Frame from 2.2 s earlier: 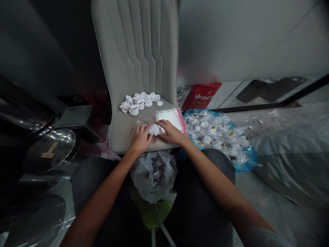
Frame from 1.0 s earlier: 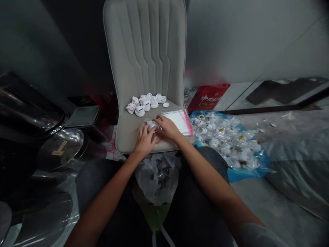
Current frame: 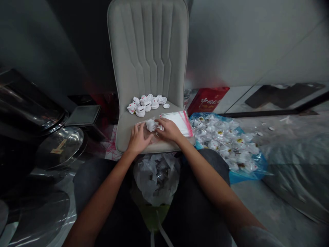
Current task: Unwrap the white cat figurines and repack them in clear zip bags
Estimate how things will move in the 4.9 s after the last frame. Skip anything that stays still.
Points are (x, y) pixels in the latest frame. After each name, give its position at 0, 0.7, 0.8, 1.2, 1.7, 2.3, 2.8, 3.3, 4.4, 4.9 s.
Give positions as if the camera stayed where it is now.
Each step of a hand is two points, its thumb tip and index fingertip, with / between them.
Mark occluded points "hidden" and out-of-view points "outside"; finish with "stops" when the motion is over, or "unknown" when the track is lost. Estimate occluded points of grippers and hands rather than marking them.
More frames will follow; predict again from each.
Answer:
left hand: (150, 135)/(145, 123) (150, 133)/(150, 139) (150, 133)/(149, 139) (149, 133)/(149, 139) (149, 133)/(150, 139) (151, 134)/(150, 139) (152, 133)/(150, 139) (150, 134)/(147, 139) (151, 135)/(154, 135) (140, 124)/(141, 123)
right hand: (156, 129)/(154, 122) (149, 140)/(150, 139) (149, 140)/(150, 139) (149, 139)/(149, 139) (149, 139)/(149, 140) (163, 136)/(161, 136) (151, 140)/(149, 141) (160, 127)/(160, 130) (166, 133)/(162, 127) (164, 123)/(163, 124)

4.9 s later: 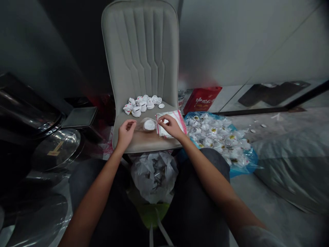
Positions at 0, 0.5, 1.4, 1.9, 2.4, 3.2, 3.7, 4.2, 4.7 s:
white cat figurine: (149, 125) (152, 133) (152, 135) (154, 130) (153, 131) (152, 131) (153, 131) (152, 132) (159, 137)
clear plastic bag: (146, 126) (148, 130) (149, 132) (151, 131) (152, 131) (151, 129) (151, 130) (151, 132) (156, 137)
left hand: (135, 123)/(136, 123) (135, 120)/(136, 122) (142, 123)/(142, 125) (140, 122)/(139, 124) (140, 124)/(135, 123) (138, 124)/(135, 120) (139, 125)/(139, 122) (138, 125)/(139, 126) (144, 131)/(144, 132)
right hand: (158, 122)/(158, 123) (160, 125)/(162, 127) (158, 125)/(158, 125) (163, 123)/(164, 125) (162, 123)/(165, 126) (161, 121)/(168, 121) (162, 123)/(160, 124) (160, 127)/(161, 128) (167, 130)/(167, 131)

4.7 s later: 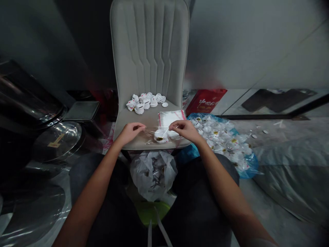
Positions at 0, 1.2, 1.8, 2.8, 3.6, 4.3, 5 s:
white cat figurine: (139, 109) (139, 109) (139, 109) (139, 109) (139, 109) (140, 107) (165, 139)
clear plastic bag: hidden (170, 126) (154, 123) (158, 125) (160, 125) (159, 125) (156, 125)
left hand: (146, 128)/(146, 129) (151, 142)/(153, 144) (162, 132)/(160, 127) (142, 119)/(151, 121) (155, 129)/(154, 128) (148, 110)/(145, 106) (166, 136)/(162, 126)
right hand: (170, 128)/(169, 130) (174, 131)/(172, 130) (156, 127)/(153, 124) (156, 127)/(157, 128) (163, 121)/(161, 120) (163, 128)/(159, 124) (164, 124)/(163, 117)

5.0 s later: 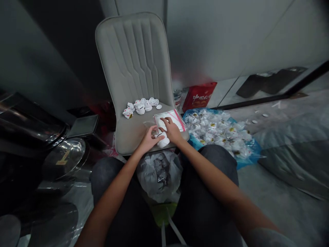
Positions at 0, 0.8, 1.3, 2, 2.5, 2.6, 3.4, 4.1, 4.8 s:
white cat figurine: (162, 140) (161, 130) (165, 126) (162, 128) (155, 140) (154, 141) (147, 129) stops
clear plastic bag: (153, 128) (153, 128) (147, 126) (142, 129) (142, 130) (142, 129) (142, 129) (144, 131) (145, 131)
left hand: (164, 137)/(158, 129) (158, 125)/(159, 124) (150, 132)/(153, 132) (151, 139)/(151, 134) (147, 135)/(149, 135) (147, 134)/(149, 134) (130, 124)/(140, 125) (147, 131)/(148, 130) (148, 133)/(150, 131)
right hand: (160, 127)/(159, 120) (158, 136)/(155, 123) (162, 130)/(161, 120) (159, 134)/(157, 124) (154, 147)/(150, 137) (153, 148)/(149, 138) (146, 137)/(145, 124) (150, 137)/(147, 127) (151, 134)/(148, 127)

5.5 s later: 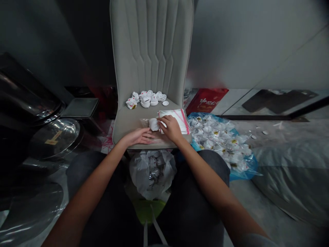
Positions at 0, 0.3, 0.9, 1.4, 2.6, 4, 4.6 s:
left hand: (151, 129)/(153, 133) (151, 136)/(147, 141) (153, 128)/(148, 135) (152, 125)/(147, 132) (151, 125)/(149, 133) (152, 125)/(150, 131) (148, 126)/(150, 130)
right hand: (157, 123)/(155, 121) (153, 132)/(153, 126) (148, 138)/(147, 136) (150, 134)/(147, 134) (151, 132)/(148, 130) (151, 133)/(148, 130) (150, 135)/(149, 131)

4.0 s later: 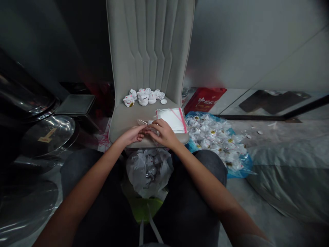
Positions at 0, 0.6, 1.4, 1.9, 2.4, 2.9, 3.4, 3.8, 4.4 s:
white cat figurine: (151, 123) (151, 123) (151, 123) (151, 123) (151, 123) (151, 123) (151, 123) (153, 127) (157, 130)
clear plastic bag: (146, 126) (146, 126) (146, 126) (147, 126) (147, 126) (149, 127) (148, 131) (149, 132) (155, 126)
left hand: (149, 123)/(148, 129) (146, 124)/(147, 129) (145, 124)/(148, 129) (145, 125)/(147, 128) (146, 125)/(147, 129) (144, 124)/(144, 130) (138, 128)/(138, 135) (138, 135)/(146, 126) (143, 122)/(145, 123)
right hand: (148, 132)/(146, 128) (147, 134)/(146, 130) (149, 132)/(146, 133) (148, 133)/(146, 131) (149, 131)/(148, 131) (175, 113)/(175, 118) (189, 123)/(190, 124) (161, 138)/(157, 131) (167, 123)/(168, 124)

